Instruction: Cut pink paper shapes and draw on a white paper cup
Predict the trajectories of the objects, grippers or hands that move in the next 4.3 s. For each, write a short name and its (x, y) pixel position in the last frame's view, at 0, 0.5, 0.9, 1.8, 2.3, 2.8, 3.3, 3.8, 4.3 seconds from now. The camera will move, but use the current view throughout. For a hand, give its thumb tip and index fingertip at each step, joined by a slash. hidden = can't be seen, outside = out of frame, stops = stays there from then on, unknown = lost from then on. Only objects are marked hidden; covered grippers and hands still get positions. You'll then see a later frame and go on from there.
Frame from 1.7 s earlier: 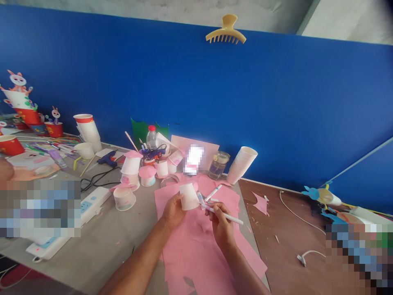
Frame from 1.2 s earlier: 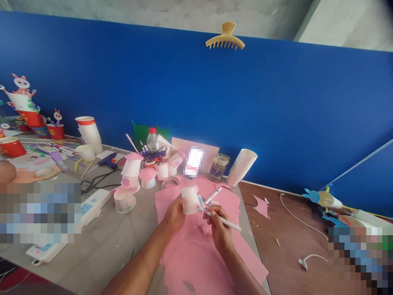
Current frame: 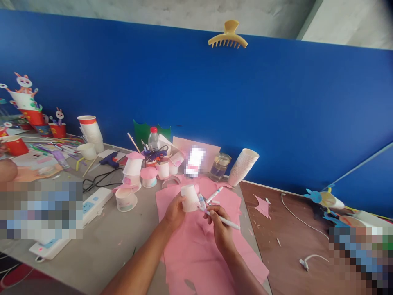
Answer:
white marker pen: (222, 219) (224, 216) (223, 217) (224, 217) (222, 222) (219, 226) (219, 221) (222, 220) (215, 227)
right hand: (211, 210)/(208, 215) (216, 207)/(213, 213) (214, 209)/(211, 212) (215, 207)/(213, 213) (211, 212)/(206, 211) (205, 215)/(202, 215) (208, 213)/(205, 214) (212, 210)/(207, 212) (204, 217)/(199, 216)

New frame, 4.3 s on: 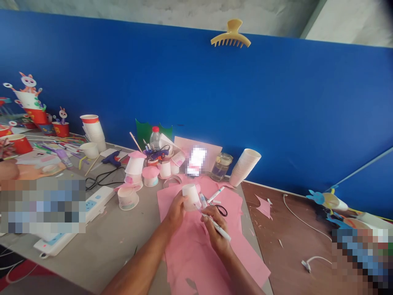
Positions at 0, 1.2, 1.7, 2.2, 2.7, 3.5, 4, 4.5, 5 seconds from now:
white marker pen: (217, 226) (219, 222) (219, 224) (218, 224) (217, 221) (217, 226) (215, 227) (215, 225) (223, 217)
right hand: (205, 216)/(201, 215) (210, 213)/(205, 214) (207, 214)/(204, 215) (207, 214)/(203, 214) (208, 214)/(203, 214) (205, 217)/(201, 217) (203, 216)/(200, 215) (205, 216)/(200, 215) (217, 209)/(214, 200)

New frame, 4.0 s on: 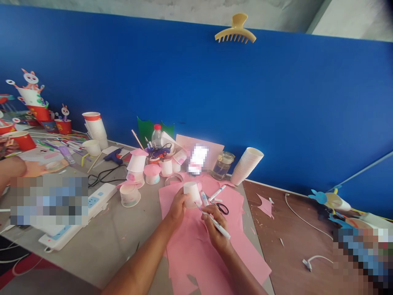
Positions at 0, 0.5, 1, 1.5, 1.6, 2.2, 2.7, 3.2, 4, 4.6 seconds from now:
white marker pen: (217, 225) (217, 223) (224, 215) (217, 217) (216, 219) (216, 222) (221, 228) (222, 227) stops
left hand: (191, 194)/(195, 190) (189, 193)/(192, 188) (188, 191)/(191, 186) (191, 192)/(196, 190) (191, 191)/(197, 190) (189, 188)/(201, 192) (188, 187)/(198, 194) (189, 189)/(197, 194) (190, 189)/(202, 194) (191, 189)/(202, 195)
right hand: (205, 214)/(201, 213) (206, 214)/(202, 213) (218, 207)/(215, 198) (211, 210)/(212, 197) (210, 211)/(211, 198) (210, 214)/(210, 200) (212, 217)/(205, 212) (211, 216)/(207, 213) stops

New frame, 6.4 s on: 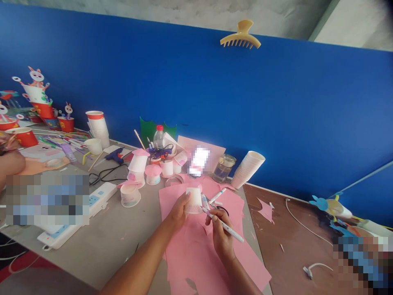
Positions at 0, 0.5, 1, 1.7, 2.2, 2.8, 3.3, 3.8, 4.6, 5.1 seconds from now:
white marker pen: (225, 225) (225, 225) (226, 225) (218, 225) (216, 225) (219, 221) (208, 218) (216, 216) (231, 216) (225, 219)
small glue stick with blue label: (205, 202) (205, 202) (205, 202) (205, 202) (205, 202) (205, 202) (205, 202) (209, 206) (213, 212) (211, 214)
left hand: (190, 191)/(197, 196) (190, 191)/(197, 196) (191, 190)/(199, 195) (191, 190)/(200, 194) (191, 190)/(200, 193) (187, 188)/(193, 191) (186, 187)/(189, 187) stops
right hand: (214, 215)/(209, 216) (214, 214)/(209, 215) (218, 212)/(215, 207) (212, 215)/(212, 203) (210, 216)/(210, 204) (213, 212)/(217, 199) (208, 214)/(205, 199) (214, 211)/(213, 200) (222, 205)/(221, 201) (217, 207)/(216, 202)

